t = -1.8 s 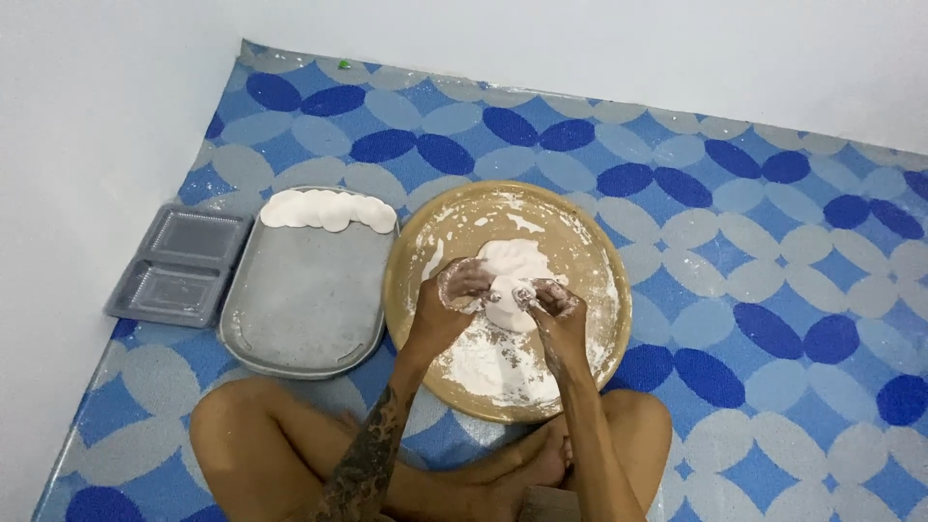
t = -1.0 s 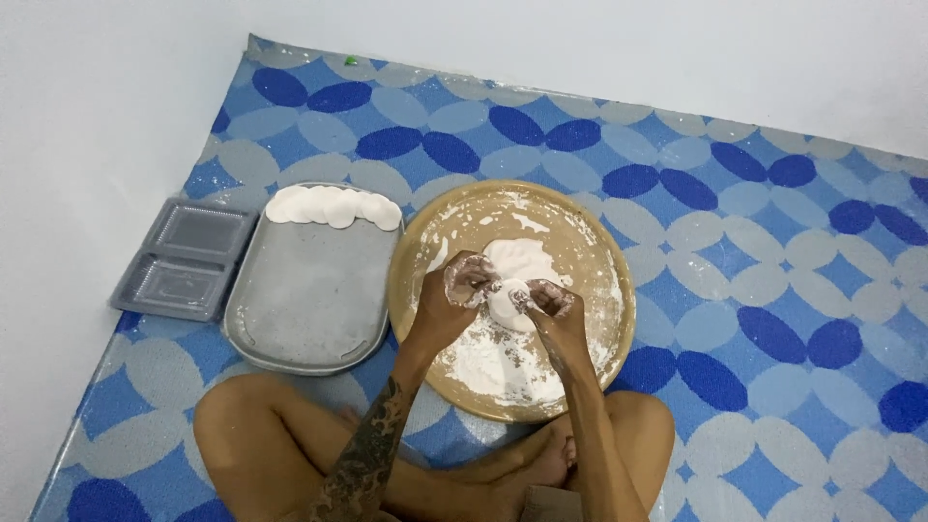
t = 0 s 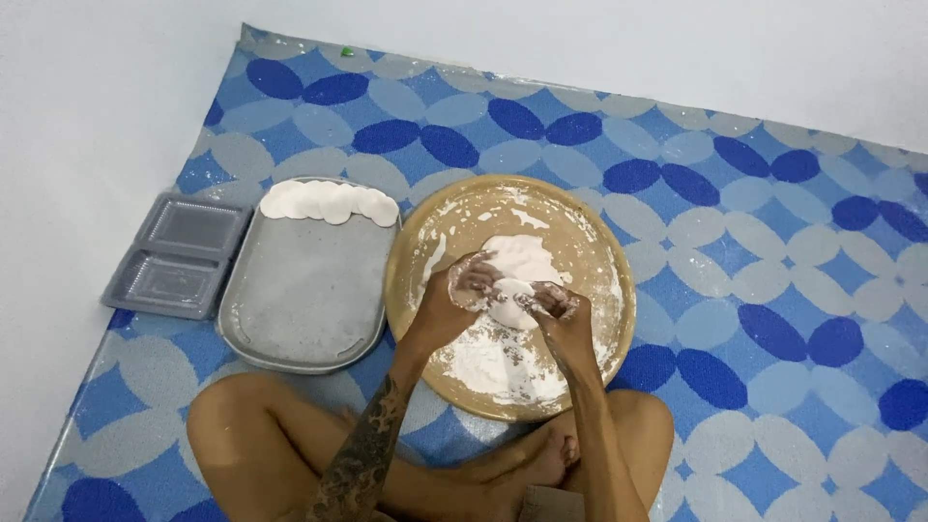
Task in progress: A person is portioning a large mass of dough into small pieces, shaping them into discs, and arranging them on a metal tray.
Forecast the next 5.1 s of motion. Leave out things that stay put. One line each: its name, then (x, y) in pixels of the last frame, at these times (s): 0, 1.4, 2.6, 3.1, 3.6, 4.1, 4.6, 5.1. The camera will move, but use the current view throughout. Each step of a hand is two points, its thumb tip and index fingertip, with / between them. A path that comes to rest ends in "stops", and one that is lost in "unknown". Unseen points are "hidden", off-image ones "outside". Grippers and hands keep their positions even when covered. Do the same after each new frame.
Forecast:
flat white dough disc: (512, 302) (474, 295) (354, 214) stops
small white dough lump: hidden hidden hidden hidden (557, 274) (557, 270) (562, 267) (574, 284)
left hand: (491, 305)/(492, 258) (453, 297)/(456, 283) (324, 209)/(325, 203) (465, 265)/(463, 248) (522, 306)/(517, 268) stops
right hand: (524, 308)/(528, 289) (491, 307)/(494, 286) (385, 205)/(389, 201) (528, 260)/(538, 252) (560, 283)/(569, 275) (550, 275)/(557, 275) (554, 270)/(560, 268) (588, 300)/(574, 285)

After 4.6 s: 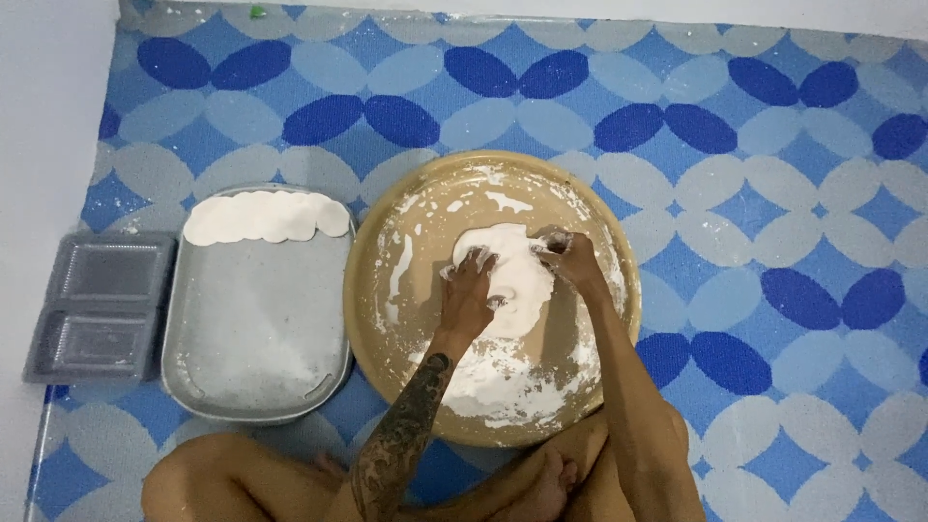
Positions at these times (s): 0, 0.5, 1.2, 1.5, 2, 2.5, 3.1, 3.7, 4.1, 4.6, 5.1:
small white dough lump: (544, 251) (559, 265) (547, 249) (543, 248) (567, 296) (550, 315) (555, 282) (561, 293) (553, 307) (552, 295) (565, 311)
left hand: (499, 300)/(493, 258) (501, 298)/(494, 257) (502, 300)/(494, 259) (501, 301)/(493, 260) (501, 296)/(493, 256) (455, 334)/(446, 310) (434, 349)/(424, 322) (440, 347)/(426, 318) (451, 351)/(435, 328) (442, 351)/(430, 327) (426, 349)/(415, 327)
right hand: (534, 255)/(542, 251) (575, 283)/(560, 266) (547, 259)/(550, 255) (541, 260)/(551, 257) (569, 313)/(577, 302) (541, 326)/(551, 319) (561, 290)/(561, 274) (562, 286)/(575, 279) (553, 323)/(553, 303) (558, 299)/(559, 296) (575, 319)/(571, 313)

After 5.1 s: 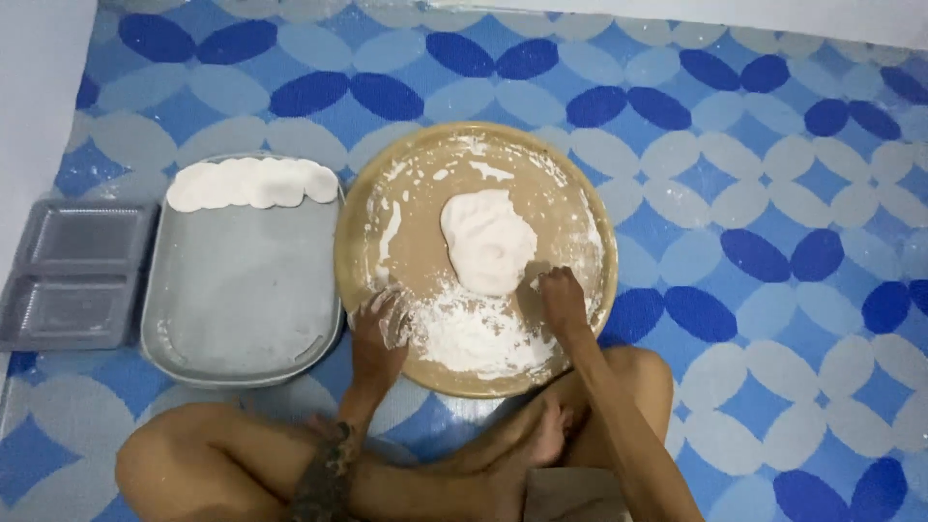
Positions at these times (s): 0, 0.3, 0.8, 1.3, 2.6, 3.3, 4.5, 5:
right hand: (550, 290)/(545, 284) (541, 305)/(532, 296) (531, 293)/(537, 276) (532, 302)/(539, 299) (527, 278)/(531, 280) (537, 289)/(536, 288) stops

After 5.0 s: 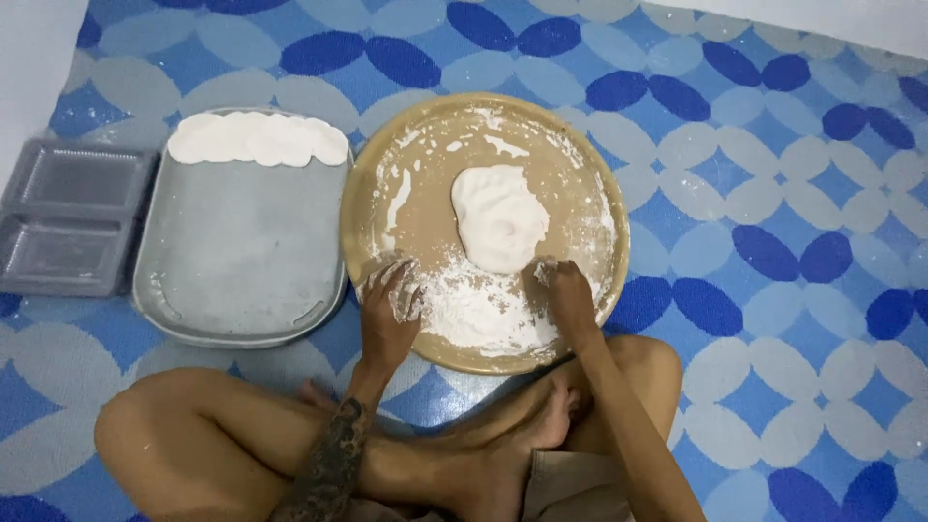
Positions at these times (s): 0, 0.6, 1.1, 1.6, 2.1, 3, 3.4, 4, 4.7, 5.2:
right hand: (540, 280)/(548, 278) (559, 276)/(554, 273) (552, 266)/(552, 267) (541, 274)/(546, 266) (533, 273)/(545, 268) (549, 287)/(544, 288) (530, 293)/(544, 270) (535, 272)/(542, 267) (561, 289)/(559, 269) (545, 260)/(548, 262)

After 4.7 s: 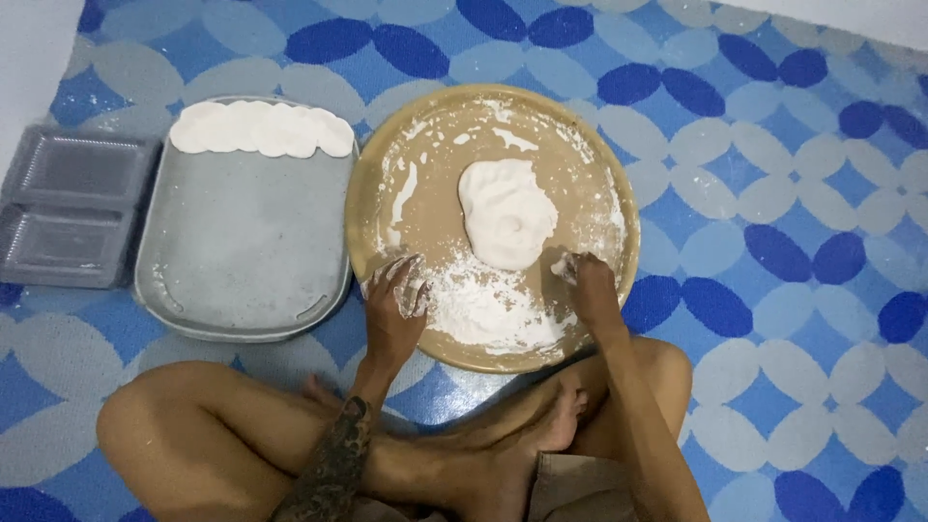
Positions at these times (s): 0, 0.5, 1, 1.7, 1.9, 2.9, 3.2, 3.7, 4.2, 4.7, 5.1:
right hand: (568, 285)/(567, 265) (553, 256)/(556, 258) (551, 281)/(570, 265) (567, 268)/(580, 268) (562, 279)/(569, 276) (557, 306)/(559, 271) (554, 317)/(562, 294) (547, 292)/(573, 278) (544, 288)/(569, 276) (557, 270)/(567, 272) (559, 268)/(564, 269)

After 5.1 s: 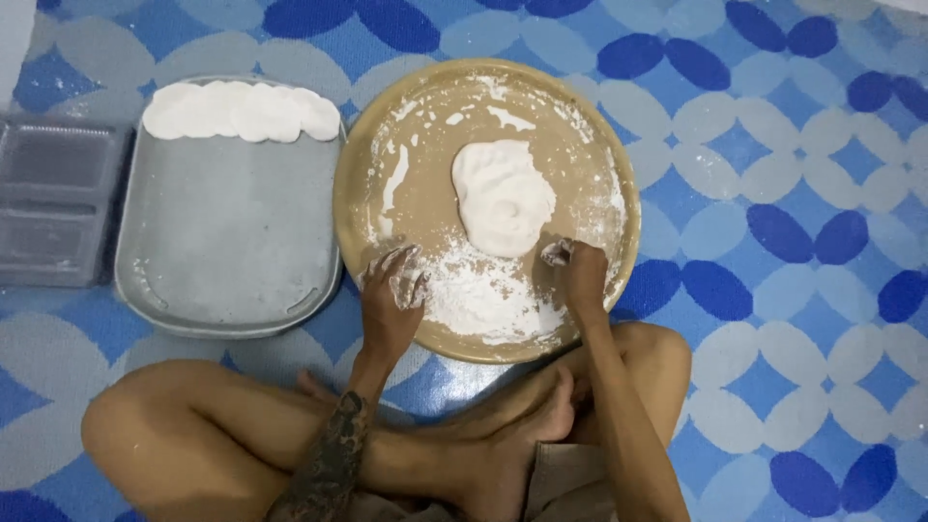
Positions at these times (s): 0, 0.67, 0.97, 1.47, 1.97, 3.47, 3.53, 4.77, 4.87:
small white dough lump: (555, 252) (552, 254) (553, 258) (558, 256) (546, 243) (545, 257) (546, 253) (542, 261) (540, 263)
right hand: (550, 257)/(556, 259) (561, 292)/(571, 257) (550, 283)/(553, 264) (551, 257)/(561, 251) (560, 241)/(556, 246) (538, 273)/(552, 261) (544, 267)/(554, 253) (532, 274)/(547, 264) (530, 279)/(546, 261)

